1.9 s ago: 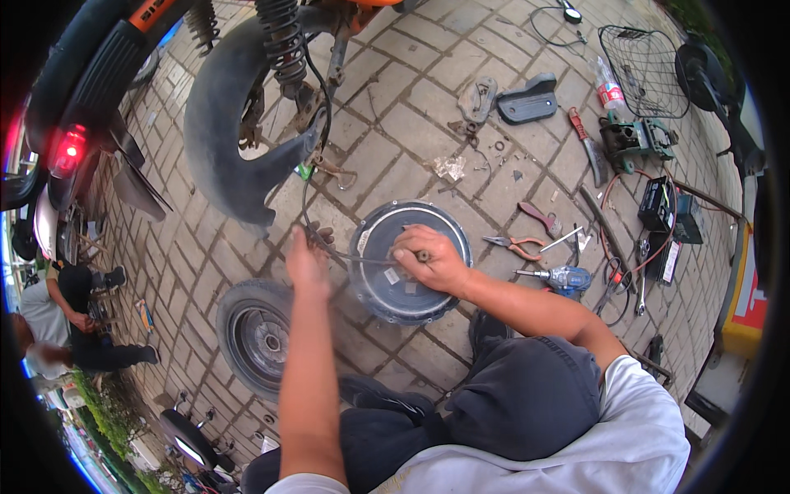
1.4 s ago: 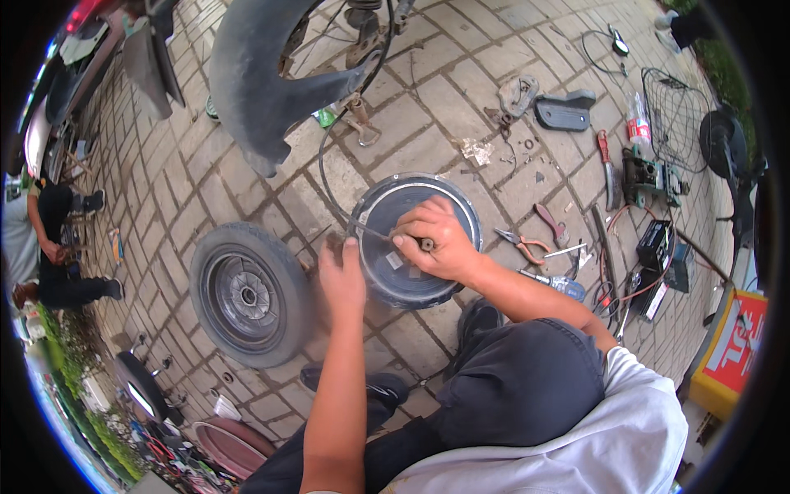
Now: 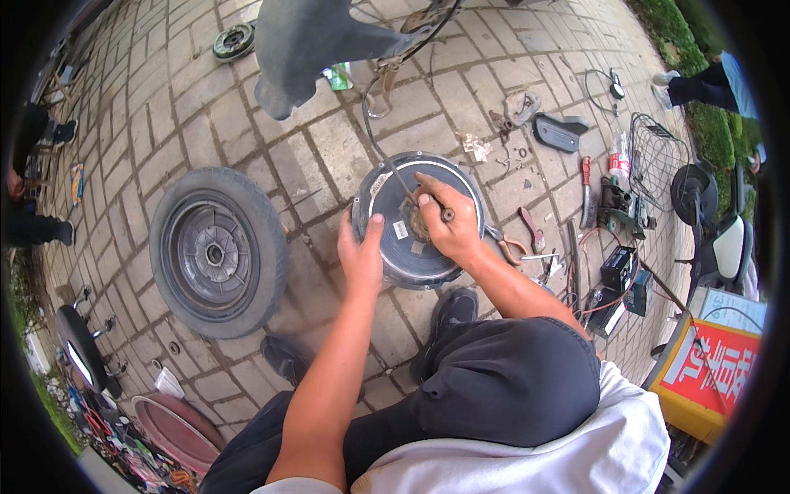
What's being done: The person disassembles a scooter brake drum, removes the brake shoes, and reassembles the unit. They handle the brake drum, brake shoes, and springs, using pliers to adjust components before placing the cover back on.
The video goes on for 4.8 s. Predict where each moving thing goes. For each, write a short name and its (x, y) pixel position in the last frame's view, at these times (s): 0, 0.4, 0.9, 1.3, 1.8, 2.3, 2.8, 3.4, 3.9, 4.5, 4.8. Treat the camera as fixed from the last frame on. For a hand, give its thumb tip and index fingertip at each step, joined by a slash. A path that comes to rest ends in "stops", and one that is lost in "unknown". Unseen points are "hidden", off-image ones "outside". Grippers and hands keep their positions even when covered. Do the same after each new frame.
round grey hub motor with axle and sprocket: (417, 220) (445, 206) (448, 206) (420, 216) (452, 207) (441, 208) (440, 204) (436, 211) (452, 198) (426, 197) (441, 199)
left hand: (376, 212)/(362, 202) (406, 195)/(377, 174) (411, 189)/(389, 172) (386, 210)/(364, 193) (414, 184)/(387, 166) (418, 202)/(394, 181) (400, 215)/(386, 197) (394, 208)/(373, 190) (400, 174)/(374, 156) (383, 180)/(368, 170) (398, 184)/(367, 172)
right hand: (425, 193)/(421, 171) (474, 172)/(467, 146) (475, 166)/(472, 133) (436, 183)/(432, 156) (499, 151)/(486, 121) (468, 170)/(465, 140) (442, 194)/(446, 163) (481, 179)/(478, 169) (525, 167)/(508, 155) (477, 168)/(471, 163) (506, 168)/(499, 164)

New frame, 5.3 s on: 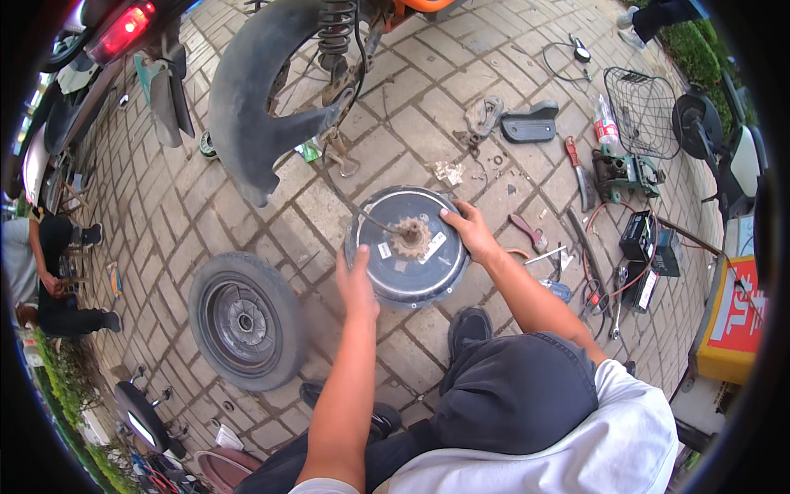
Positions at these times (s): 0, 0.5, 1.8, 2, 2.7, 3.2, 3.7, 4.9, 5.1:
round grey hub motor with axle and sprocket: (407, 246) (400, 238) (405, 243) (401, 234) (404, 238) (392, 243) (409, 248) (425, 241) (424, 242)
left hand: (363, 247)/(352, 239) (364, 233)/(345, 224) (356, 247)/(349, 240) (340, 238)/(331, 227) (352, 242)/(344, 234) (346, 247)/(343, 241) (334, 241)/(358, 233) (373, 236)/(362, 233) (373, 237)/(362, 233)
right hand: (441, 209)/(441, 206) (453, 198)/(451, 195) (437, 208)/(439, 203) (462, 183)/(457, 181) (446, 200)/(448, 198) (430, 209)/(430, 204) (458, 196)/(443, 206) (466, 206)/(459, 231) (464, 207)/(460, 234)

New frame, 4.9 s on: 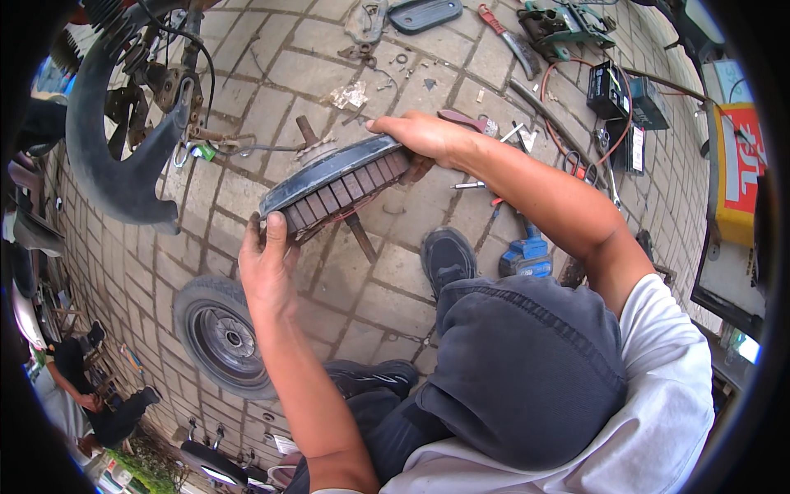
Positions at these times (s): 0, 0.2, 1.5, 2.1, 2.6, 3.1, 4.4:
round grey hub motor with axle and sprocket: (338, 185) (339, 186) (339, 166) (337, 155) (336, 171) (349, 187) (342, 182)
left hand: (268, 211)/(271, 208) (270, 212)/(273, 208) (326, 196)/(284, 178) (316, 193)/(282, 167) (312, 196)/(280, 173) (321, 206)/(292, 185) (311, 186)/(295, 165)
right hand: (369, 125)/(381, 154) (368, 126)/(383, 156) (381, 114)/(381, 132) (367, 155)/(364, 109) (363, 163)/(364, 121) (369, 173)/(369, 137) (360, 171)/(350, 116)

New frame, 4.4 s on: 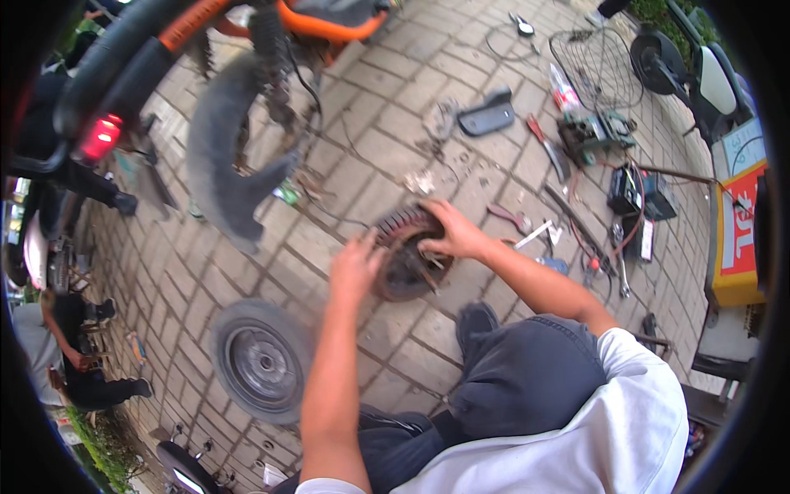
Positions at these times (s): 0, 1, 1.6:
right hand: (424, 247)/(424, 202) (410, 242)/(411, 211) (418, 244)/(417, 219)

